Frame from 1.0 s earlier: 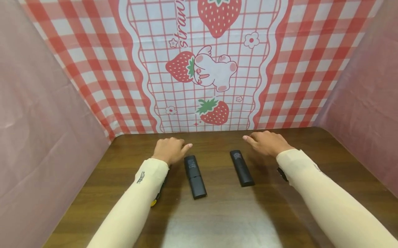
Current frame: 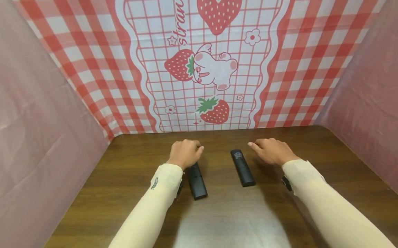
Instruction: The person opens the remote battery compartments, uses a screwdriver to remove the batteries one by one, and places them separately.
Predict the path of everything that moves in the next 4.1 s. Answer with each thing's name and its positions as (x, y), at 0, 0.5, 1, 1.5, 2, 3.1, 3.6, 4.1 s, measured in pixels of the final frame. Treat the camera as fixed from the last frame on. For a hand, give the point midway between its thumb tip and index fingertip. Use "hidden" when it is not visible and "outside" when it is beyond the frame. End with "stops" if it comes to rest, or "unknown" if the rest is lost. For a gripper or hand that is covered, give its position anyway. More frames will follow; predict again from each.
left hand: (206, 146) (213, 150) (215, 152) (221, 153) (228, 159) (243, 164) (242, 162) (241, 161)
right hand: (254, 143) (253, 149) (255, 152) (253, 156) (253, 158) (250, 168) (248, 171) (247, 172)

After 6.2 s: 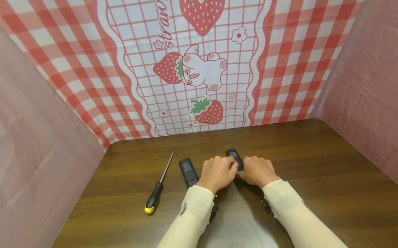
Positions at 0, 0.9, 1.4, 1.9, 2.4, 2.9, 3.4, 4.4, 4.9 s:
black remote control: (238, 166) (239, 166) (243, 163) (244, 162) (244, 159) (243, 160) (242, 160) (240, 159) (236, 158)
left hand: (240, 163) (241, 164) (241, 159) (241, 155) (245, 155) (245, 150) (247, 149) (243, 148) (241, 145)
right hand: (244, 171) (245, 170) (248, 167) (250, 165) (250, 163) (250, 165) (248, 166) (246, 164) (245, 162)

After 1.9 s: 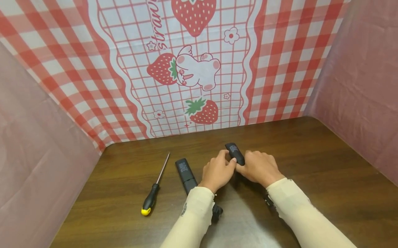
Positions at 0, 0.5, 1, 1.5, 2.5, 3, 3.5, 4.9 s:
black remote control: (239, 161) (239, 157) (238, 158) (237, 159) (235, 158) (231, 157) stops
left hand: (236, 154) (240, 153) (240, 148) (241, 148) (238, 146) (236, 144) (234, 143) (235, 140)
right hand: (245, 164) (245, 162) (245, 164) (243, 164) (241, 162) (240, 160) (236, 159) (232, 156)

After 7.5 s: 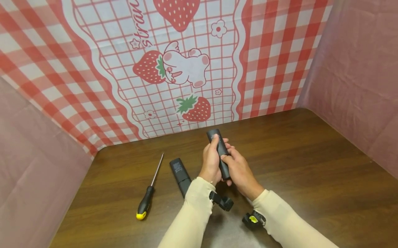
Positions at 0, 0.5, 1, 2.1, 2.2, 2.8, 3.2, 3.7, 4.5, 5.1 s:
black remote control: (221, 154) (220, 155) (219, 155) (216, 152) (215, 153) (210, 154) (213, 153) stops
black battery cover: (225, 169) (224, 171) (224, 171) (223, 163) (223, 164) (218, 163) (221, 164) stops
left hand: (226, 137) (225, 138) (224, 138) (218, 139) (216, 138) (211, 139) (213, 138) stops

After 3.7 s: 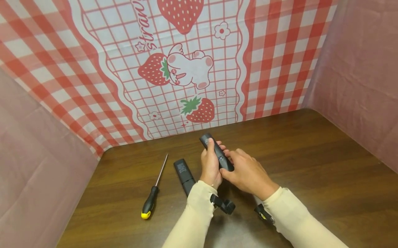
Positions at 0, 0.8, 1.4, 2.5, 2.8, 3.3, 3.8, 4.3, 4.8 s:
black remote control: (218, 154) (218, 153) (217, 153) (215, 154) (213, 155) (211, 157) (208, 157) (205, 157) (205, 158)
black battery cover: (226, 165) (227, 164) (227, 164) (226, 164) (228, 163) (231, 162) (233, 163) (236, 164) (241, 165)
left hand: (219, 140) (219, 139) (218, 140) (217, 141) (216, 141) (214, 143) (211, 142) (207, 142) (207, 143)
right hand: (227, 164) (228, 160) (227, 162) (228, 162) (229, 160) (231, 159) (234, 160) (237, 161) (241, 163)

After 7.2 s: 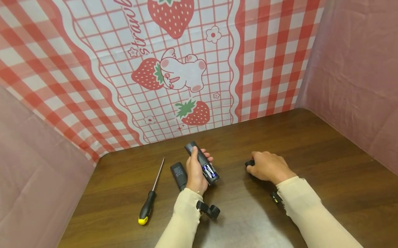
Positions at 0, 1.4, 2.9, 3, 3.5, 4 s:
black remote control: (202, 163) (205, 163) (211, 165) (211, 165) (214, 167) (217, 168)
left hand: (204, 148) (207, 148) (210, 149) (211, 149) (214, 149) (218, 151)
right hand: (253, 163) (255, 162) (243, 159) (242, 159) (239, 161) (236, 162)

